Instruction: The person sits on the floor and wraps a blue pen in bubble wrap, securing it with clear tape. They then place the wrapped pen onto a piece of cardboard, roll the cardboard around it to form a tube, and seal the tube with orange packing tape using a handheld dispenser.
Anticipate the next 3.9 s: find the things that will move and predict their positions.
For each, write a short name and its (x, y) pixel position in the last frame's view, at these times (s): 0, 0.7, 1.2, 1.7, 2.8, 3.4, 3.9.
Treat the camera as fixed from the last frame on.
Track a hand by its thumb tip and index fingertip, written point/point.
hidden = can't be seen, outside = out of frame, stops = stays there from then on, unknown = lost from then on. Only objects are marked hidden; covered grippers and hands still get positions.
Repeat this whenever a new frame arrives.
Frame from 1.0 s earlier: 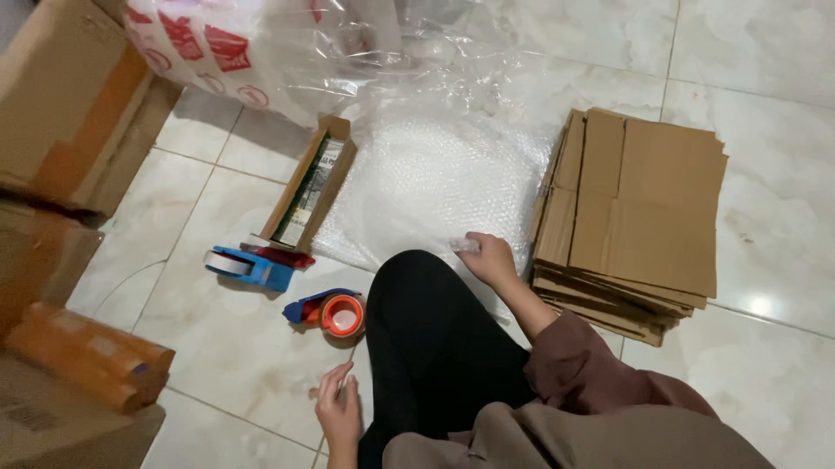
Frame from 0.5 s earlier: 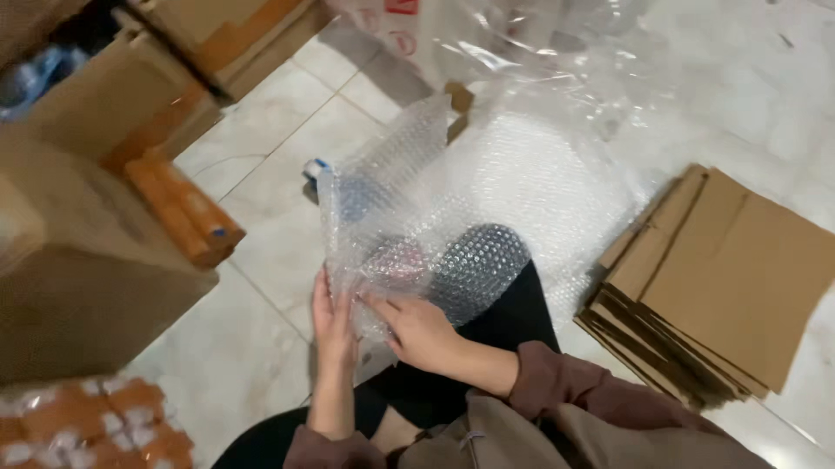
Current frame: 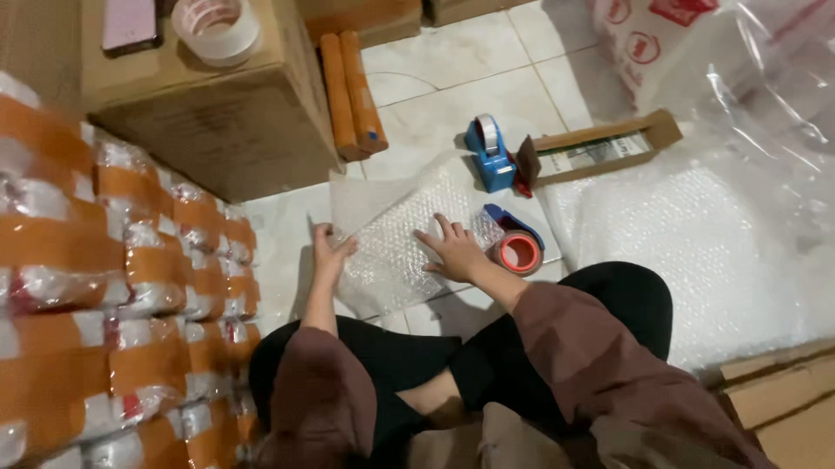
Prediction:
handheld dispenser with orange tape: (514, 244) (514, 244) (519, 242) (536, 231) stops
left hand: (350, 236)/(329, 224) (335, 238)/(334, 220) (383, 275)/(371, 237) (389, 275)/(378, 238) (402, 269)/(387, 232) stops
right hand: (423, 269)/(415, 232) (435, 277)/(421, 242) (478, 221)/(473, 198) (516, 228)/(531, 192) (560, 164)/(573, 111) (575, 155)/(559, 131) (565, 158)/(544, 144)

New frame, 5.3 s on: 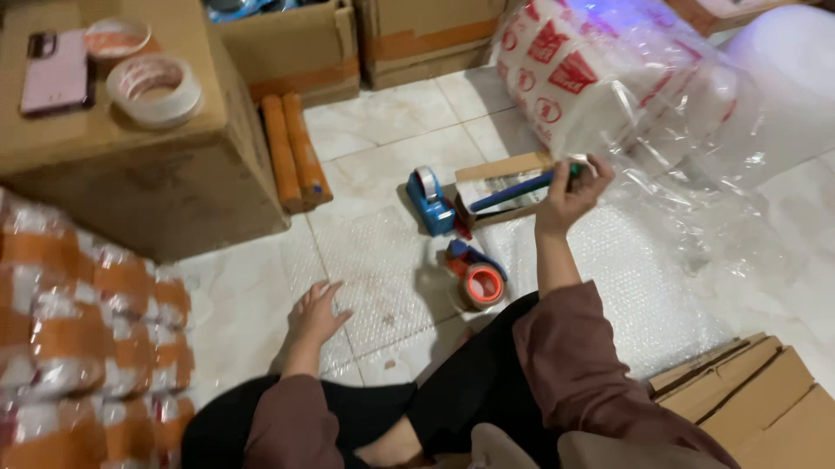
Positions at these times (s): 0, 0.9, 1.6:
blue pen: (522, 190) (388, 328) (384, 326)
left hand: (350, 312)/(341, 284) (356, 353)/(353, 342) (333, 345)/(345, 345)
right hand: (562, 161)/(591, 158) (431, 316)/(424, 307) (405, 318)/(391, 312)

